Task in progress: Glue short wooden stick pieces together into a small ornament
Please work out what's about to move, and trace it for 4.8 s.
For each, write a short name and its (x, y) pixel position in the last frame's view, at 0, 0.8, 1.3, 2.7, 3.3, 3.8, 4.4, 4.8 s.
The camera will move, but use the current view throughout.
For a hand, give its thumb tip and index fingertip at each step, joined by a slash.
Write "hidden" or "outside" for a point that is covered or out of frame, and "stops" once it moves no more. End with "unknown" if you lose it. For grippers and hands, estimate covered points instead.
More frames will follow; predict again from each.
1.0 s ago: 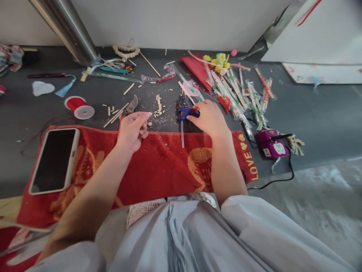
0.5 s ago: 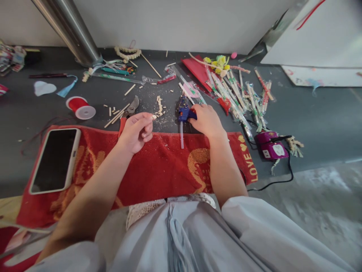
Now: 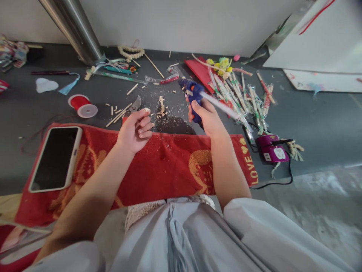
blue hot glue gun: (193, 93) (185, 103) (186, 102) (187, 103) (195, 96) (185, 115) (184, 103) (184, 103)
right hand: (190, 100)/(187, 104) (186, 107)/(182, 125) (186, 107)/(187, 125) (189, 107)/(187, 125) (190, 102)/(188, 108) (196, 120)/(193, 108) (165, 113)/(164, 116) (167, 112)/(165, 117)

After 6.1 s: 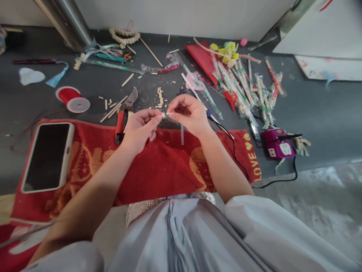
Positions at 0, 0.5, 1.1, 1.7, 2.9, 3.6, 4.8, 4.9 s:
right hand: (166, 114)/(173, 109) (166, 114)/(169, 112) (164, 116)/(167, 114) (164, 115)/(167, 112) (163, 116)/(165, 117) (162, 117)/(166, 119) stops

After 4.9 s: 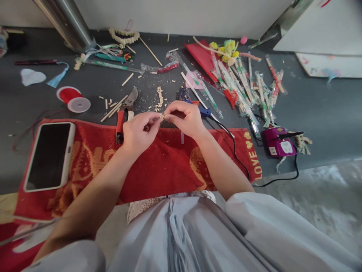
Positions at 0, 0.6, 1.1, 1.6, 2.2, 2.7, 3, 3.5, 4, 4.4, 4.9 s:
small ornament of glued wooden pieces: (163, 116) (162, 114) (154, 112) (156, 114) (158, 115) (159, 115) (154, 112) (145, 107) (147, 108) (148, 108) (160, 116)
left hand: (159, 119)/(161, 117) (160, 117)/(160, 115) (157, 109)/(152, 116) (159, 115)/(152, 119) (161, 115)/(157, 119) (163, 117)/(159, 120) (156, 112)/(153, 115) (148, 104)/(143, 111) (146, 107)/(144, 112) (147, 108)/(146, 112) (160, 118)/(159, 118)
right hand: (160, 117)/(164, 119) (161, 115)/(164, 115) (160, 120)/(168, 115) (162, 117)/(168, 118) (160, 120)/(164, 119) (164, 117)/(165, 121) (167, 114)/(169, 118) (177, 101)/(179, 110) (173, 116)/(172, 115) (170, 114)/(169, 117) (158, 125)/(152, 117)

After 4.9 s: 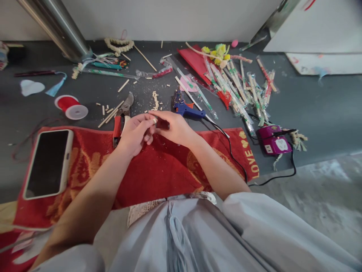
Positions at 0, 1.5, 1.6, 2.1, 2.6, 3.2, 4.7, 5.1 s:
small ornament of glued wooden pieces: (154, 120) (126, 108) (131, 108) (154, 117) (152, 115) (145, 111) (156, 120) (156, 119)
left hand: (155, 122)/(154, 122) (131, 106)/(126, 111) (135, 109)/(131, 111) (155, 119)/(153, 119) (153, 118)/(151, 118) (147, 112)/(143, 114) (154, 122)/(155, 120) (154, 122)/(156, 119)
right hand: (154, 129)/(148, 121) (172, 108)/(175, 114) (170, 113)/(169, 115) (161, 127)/(151, 108) (161, 115)/(161, 120) (167, 113)/(166, 117) (157, 120)/(158, 123) (156, 119)/(157, 122)

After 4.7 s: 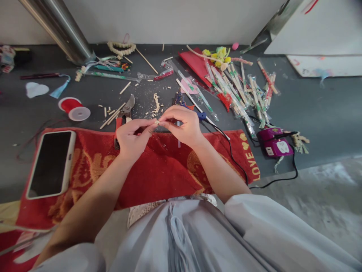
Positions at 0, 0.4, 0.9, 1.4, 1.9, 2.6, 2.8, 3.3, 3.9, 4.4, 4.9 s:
small ornament of glued wooden pieces: (157, 122) (157, 121) (155, 119) (157, 119) (158, 121) (159, 121) (159, 121) (165, 113) (159, 120) (154, 119) (154, 118)
right hand: (157, 122)/(159, 125) (157, 121)/(158, 124) (156, 122)/(154, 120) (157, 122)/(156, 121) (161, 123)/(162, 123) (159, 124)/(158, 121) (159, 123)/(154, 121) (163, 116)/(159, 113) (158, 123)/(156, 120) (182, 106)/(174, 105) (189, 117)/(189, 106)

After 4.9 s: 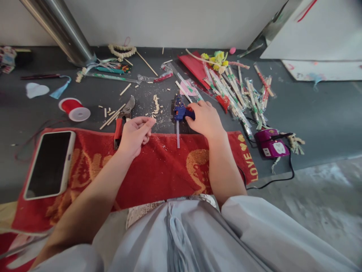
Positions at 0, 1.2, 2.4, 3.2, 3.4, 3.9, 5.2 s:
blue hot glue gun: (181, 112) (186, 91) (175, 105) (176, 104) (176, 104) (176, 103) (179, 103)
small ornament of glued wooden pieces: (154, 119) (147, 113) (140, 113) stops
left hand: (156, 121)/(152, 124) (143, 112)/(147, 116) (138, 111)/(144, 116) (139, 106)/(140, 119) (138, 106)/(139, 119) (139, 106)/(143, 117) (140, 105)/(144, 117)
right hand: (188, 118)/(188, 108) (186, 100)/(182, 110) (178, 109)/(178, 124) (181, 108)/(179, 125) stops

